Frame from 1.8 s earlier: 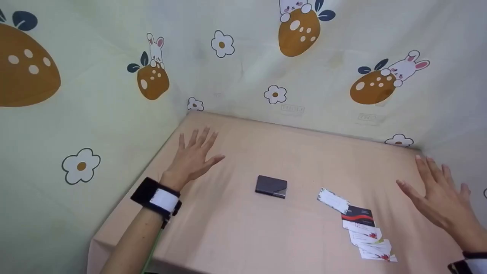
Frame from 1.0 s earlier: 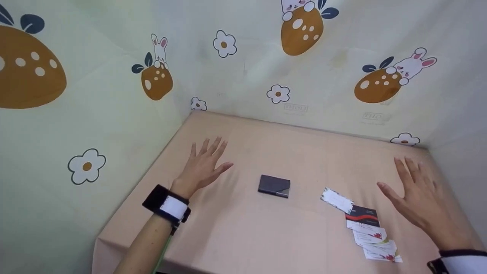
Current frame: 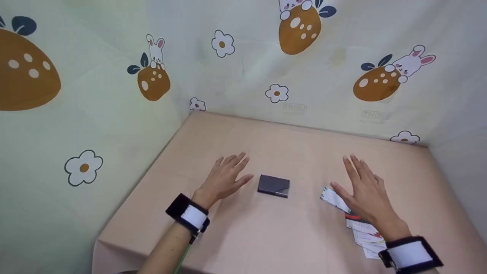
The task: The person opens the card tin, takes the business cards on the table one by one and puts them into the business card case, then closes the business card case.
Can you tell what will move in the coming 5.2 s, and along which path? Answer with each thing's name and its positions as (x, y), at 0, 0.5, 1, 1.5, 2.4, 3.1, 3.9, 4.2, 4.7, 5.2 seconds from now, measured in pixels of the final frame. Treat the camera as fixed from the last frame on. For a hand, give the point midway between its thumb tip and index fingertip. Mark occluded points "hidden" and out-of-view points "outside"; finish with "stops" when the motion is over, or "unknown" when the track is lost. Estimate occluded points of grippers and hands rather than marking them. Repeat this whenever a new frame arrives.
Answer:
left hand: (246, 169) (254, 173) (260, 177) (262, 184) (266, 189) (266, 189) (260, 186) stops
right hand: (335, 174) (315, 177) (303, 181) (285, 180) (275, 185) (271, 190) stops

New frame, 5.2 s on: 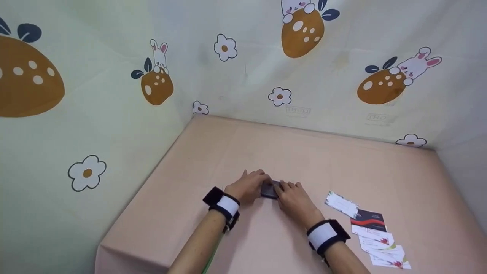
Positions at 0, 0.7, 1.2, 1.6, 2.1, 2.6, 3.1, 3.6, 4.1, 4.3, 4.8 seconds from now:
dark gray business card case: (269, 190) (269, 189) (269, 190) (271, 190) (272, 189) (275, 186) (275, 184) stops
left hand: (264, 190) (264, 191) (263, 190) (262, 189) (264, 184) (266, 181) (263, 179) (267, 178) (266, 180) stops
right hand: (275, 192) (276, 193) (275, 192) (277, 190) (278, 185) (282, 179) (283, 174) (281, 183) (282, 191) (281, 192) (280, 196)

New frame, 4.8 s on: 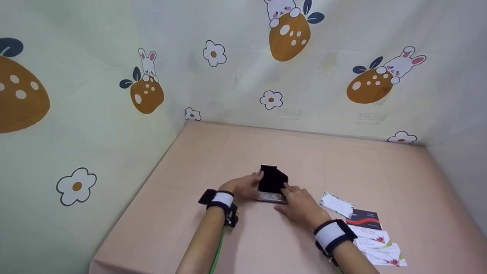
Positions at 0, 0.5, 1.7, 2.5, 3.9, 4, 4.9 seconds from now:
right hand: (275, 200) (277, 200) (307, 198) (320, 203) (336, 209) stops

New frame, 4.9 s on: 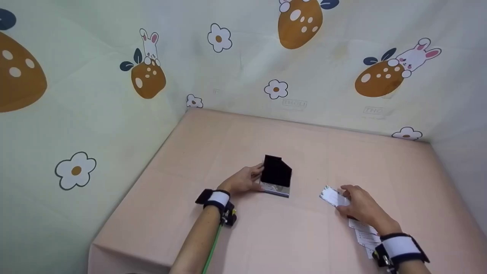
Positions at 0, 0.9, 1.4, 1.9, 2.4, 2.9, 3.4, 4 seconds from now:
white business card with patterned border: (334, 197) (332, 197) (323, 190) (309, 180) (295, 175) (283, 174) (277, 174) (273, 175)
right hand: (336, 201) (334, 200) (325, 194) (312, 185) (297, 179) (286, 177) (279, 179) (276, 180)

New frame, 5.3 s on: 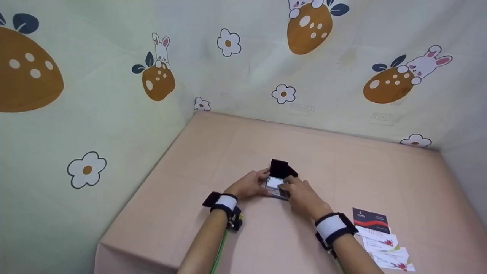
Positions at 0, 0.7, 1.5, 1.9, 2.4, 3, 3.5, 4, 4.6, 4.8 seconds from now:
right hand: (282, 193) (281, 193) (286, 195) (299, 206) (320, 209) (344, 215) (355, 224) (366, 226) (371, 224) (370, 224)

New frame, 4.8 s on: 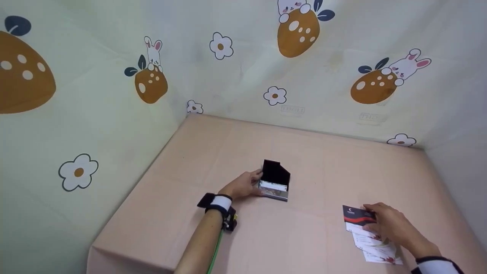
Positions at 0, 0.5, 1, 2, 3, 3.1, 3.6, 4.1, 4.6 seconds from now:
black business card with red stripe: (359, 215) (358, 216) (357, 215) (346, 208) (314, 191) (311, 190) (298, 186) (281, 180) (274, 179)
right hand: (360, 220) (360, 220) (361, 222) (351, 214) (318, 195) (315, 194) (302, 189) (287, 182) (280, 181)

